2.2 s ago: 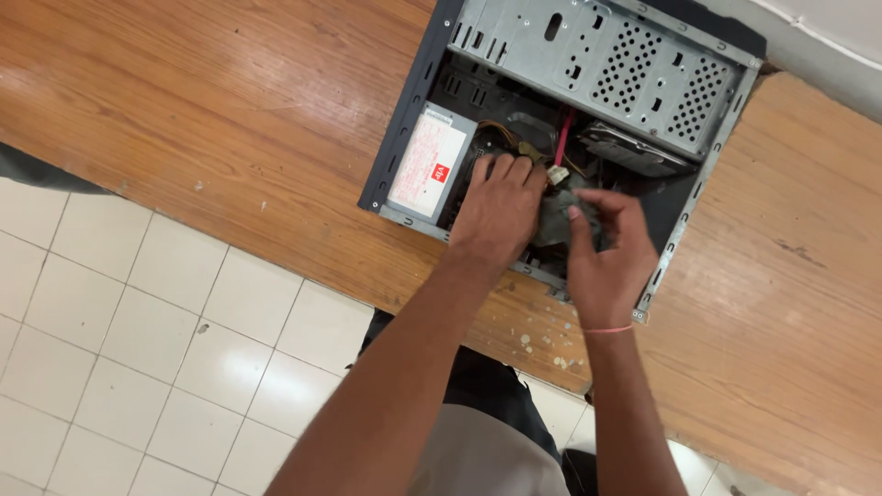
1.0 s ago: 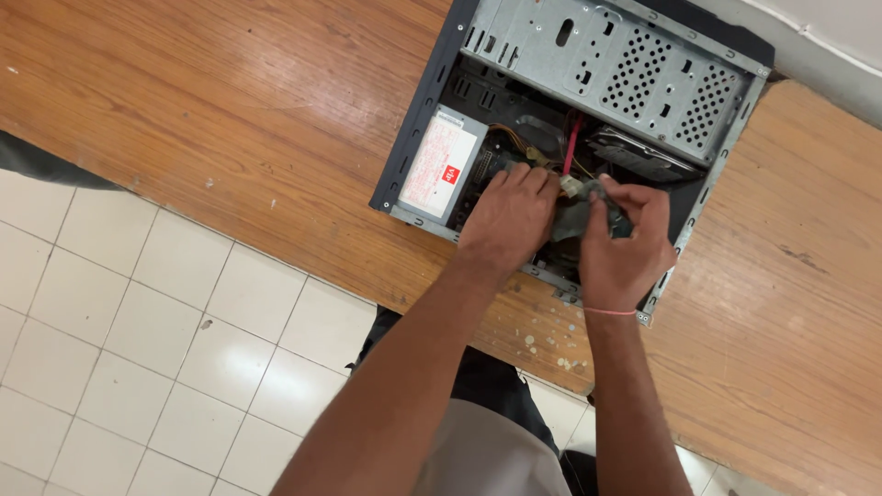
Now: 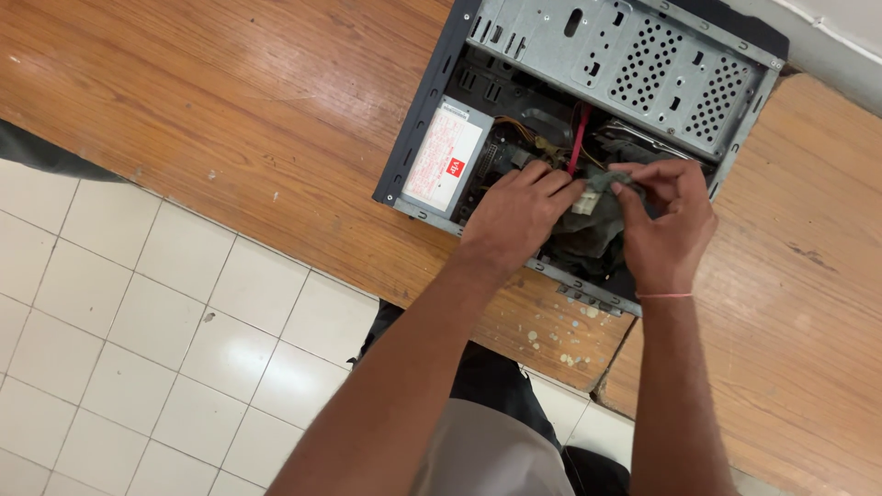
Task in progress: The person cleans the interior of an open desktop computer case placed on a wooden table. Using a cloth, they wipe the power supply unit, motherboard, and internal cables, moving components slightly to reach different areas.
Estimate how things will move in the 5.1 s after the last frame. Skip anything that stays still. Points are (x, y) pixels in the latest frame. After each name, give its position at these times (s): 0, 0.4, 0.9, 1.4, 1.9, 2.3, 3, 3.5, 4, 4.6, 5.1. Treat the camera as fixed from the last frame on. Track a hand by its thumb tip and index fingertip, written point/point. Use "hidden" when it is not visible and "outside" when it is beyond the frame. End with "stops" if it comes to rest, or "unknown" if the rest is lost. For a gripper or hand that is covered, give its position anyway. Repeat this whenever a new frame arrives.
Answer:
power cable bundle with white connector: (586, 203) (586, 205) (575, 191) (584, 190) (578, 185) (576, 176) (580, 179) (584, 180) (587, 184) (580, 180) (575, 180)
left hand: (550, 208)/(577, 180) (548, 212)/(576, 183) (548, 211)/(561, 187) (554, 208)/(567, 179) (568, 202)/(563, 186) (566, 198)/(552, 197) (571, 198)/(556, 197) (573, 201)/(565, 190) (570, 206)/(573, 178) (568, 203)/(562, 182) (566, 203)/(557, 190)
right hand: (619, 186)/(644, 174) (617, 184)/(623, 180) (600, 194)/(601, 178) (604, 196)/(608, 179) (598, 186)/(605, 173) (585, 195)/(595, 184) (598, 187)/(605, 180) (598, 188)/(604, 183) (592, 194)/(631, 171) (586, 203)/(635, 169) (581, 202)/(641, 170)

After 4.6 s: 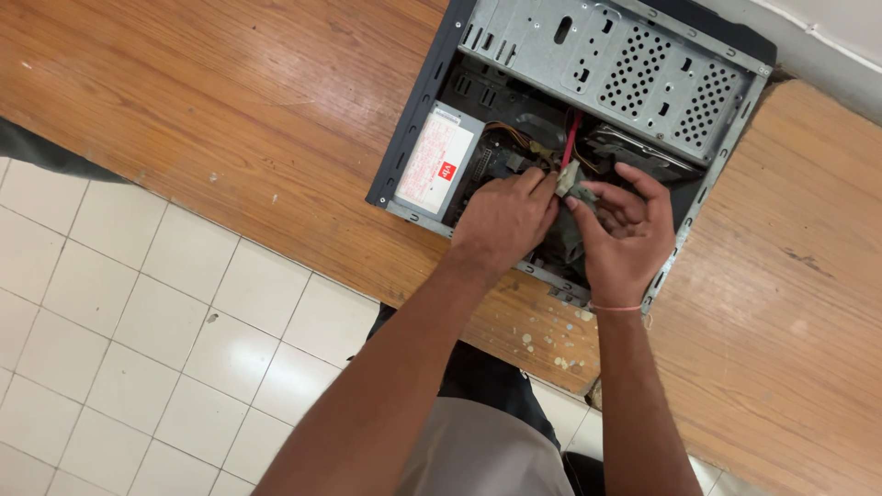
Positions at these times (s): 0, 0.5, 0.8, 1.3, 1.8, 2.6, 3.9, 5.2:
green-grey cleaning cloth: (571, 225) (571, 218) (576, 210) (575, 214) (586, 216) (582, 220) (575, 209) (597, 214)
power cable bundle with white connector: (568, 179) (563, 179) (569, 182) (564, 180) (575, 188) (583, 198) (573, 177) (585, 191)
left hand: (556, 201)/(550, 181) (554, 202)/(545, 190) (558, 207)/(554, 186) (553, 203)/(545, 191) (544, 206)/(555, 187) stops
right hand: (573, 201)/(620, 168) (568, 200)/(625, 169) (588, 177)/(632, 153) (573, 208)/(606, 185) (615, 194)/(636, 180) (605, 179)/(596, 149) (591, 197)/(612, 178) (620, 199)/(632, 174)

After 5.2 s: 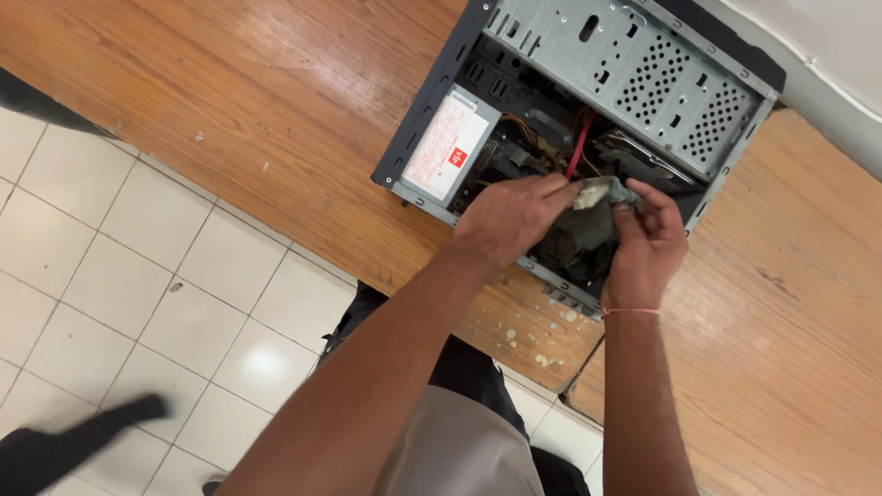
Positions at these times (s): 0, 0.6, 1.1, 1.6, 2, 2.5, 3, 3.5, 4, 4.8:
green-grey cleaning cloth: (594, 220) (564, 229) (568, 228) (581, 227) (583, 217) (606, 215) (583, 222) (585, 222) (589, 217) (597, 217)
left hand: (548, 208)/(573, 182) (561, 201)/(562, 180) (555, 206)/(565, 183) (551, 213)/(568, 188) (556, 207)/(575, 180) (561, 211)/(576, 183) (557, 210)/(573, 184) (558, 219)/(576, 188) (557, 216)/(573, 188) (552, 225)/(572, 200)
right hand: (618, 207)/(632, 185) (581, 221)/(592, 201) (581, 200)/(602, 197) (606, 196)/(622, 189) (593, 202)/(606, 191) (600, 198)/(614, 193) (588, 208)/(596, 202) (573, 219)/(606, 208) (571, 219)/(609, 205) (608, 207)/(607, 182)

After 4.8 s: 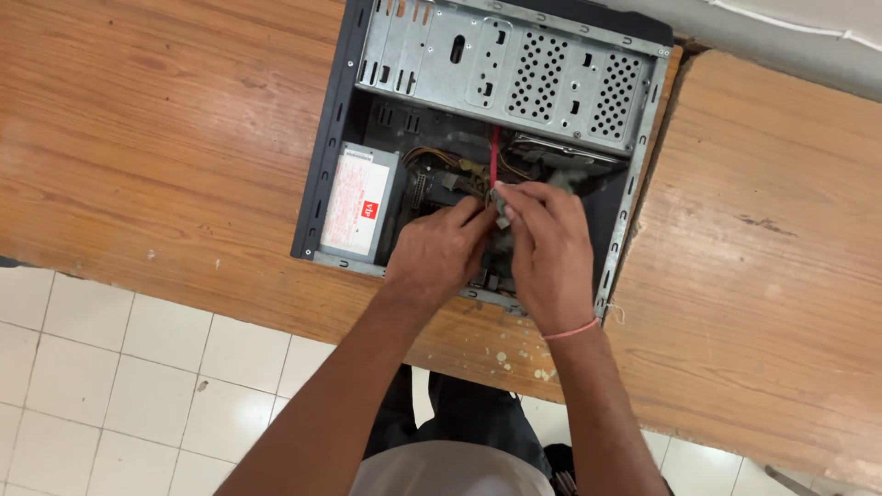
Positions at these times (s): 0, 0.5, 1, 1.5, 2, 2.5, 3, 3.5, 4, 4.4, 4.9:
green-grey cleaning cloth: (504, 223) (529, 223) (504, 223) (517, 227) (519, 226) (518, 223) (490, 218) (494, 212) (479, 219) (480, 216) (488, 217)
power cable bundle with white connector: (495, 201) (512, 214) (495, 189) (505, 209) (506, 225) (509, 205) (480, 184) stops
left hand: (483, 236)/(494, 207) (482, 232)/(499, 202) (480, 217)/(482, 191) (475, 225)/(487, 197) (466, 232)/(499, 193) (468, 231)/(495, 187) (469, 204)/(466, 192) (470, 205)/(464, 197) (472, 205)/(470, 200) (472, 210)/(469, 194) (473, 207)/(472, 185)
right hand: (513, 210)/(503, 186) (557, 181)/(554, 163) (509, 221)/(524, 200) (540, 205)/(536, 183) (521, 210)/(527, 192) (543, 193)/(546, 166) (488, 219)/(491, 204) (487, 207)/(516, 187) (486, 203)/(503, 170) (495, 193)/(531, 169) (500, 193)/(525, 173)

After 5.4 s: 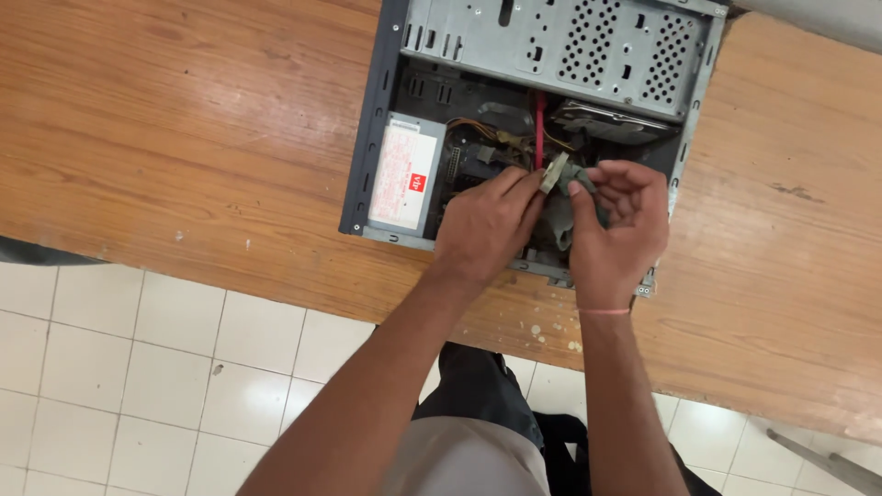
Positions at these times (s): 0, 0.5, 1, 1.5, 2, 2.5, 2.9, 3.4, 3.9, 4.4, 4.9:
green-grey cleaning cloth: (566, 204) (567, 202) (557, 201) (717, 99) outside outside stops
power cable bundle with white connector: (554, 172) (561, 183) (559, 179) (552, 177) (550, 175) (552, 178) (536, 159) (520, 147) (477, 129) stops
left hand: (542, 196)/(542, 176) (544, 204)/(550, 180) (544, 202)/(545, 181) (543, 199)/(540, 183) (539, 200)/(532, 189) (542, 205)/(535, 189) (532, 189)/(526, 188) (490, 170)/(482, 143) (392, 118)/(345, 71) (395, 118)/(352, 75) (398, 119)/(356, 79)
right hand: (574, 185)/(608, 167) (591, 176)/(614, 153) (571, 220)/(575, 187) (801, 121)/(811, 87) outside (581, 90)/outside (541, 200)/(555, 151) (537, 177)/(536, 132) (493, 152)/(480, 118) (478, 161)/(480, 136) (489, 167)/(480, 161)

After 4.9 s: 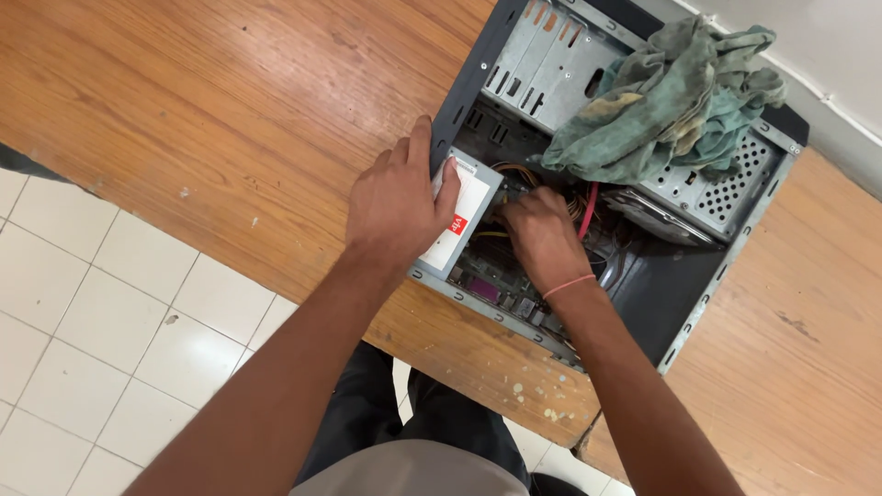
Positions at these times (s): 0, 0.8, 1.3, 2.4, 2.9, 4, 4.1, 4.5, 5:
green-grey cleaning cloth: (666, 103) (666, 103) (666, 103) (666, 103) (666, 103) (670, 119) (663, 124) (636, 207) hidden
power cable bundle with white connector: (513, 193) (513, 193) (511, 197) (506, 189) (507, 187) (536, 222) stops
left hand: (451, 165)/(422, 118) (454, 168)/(423, 122) (453, 171)/(423, 126) (455, 173)/(429, 142) stops
right hand: (512, 226)/(505, 217) (512, 233)/(505, 221) (513, 235)/(505, 224) (503, 225)/(501, 218) (500, 226)/(502, 222) (572, 123)/(609, 74) (586, 120)/(617, 75) (614, 205)/(629, 175) (536, 310)/(521, 299)

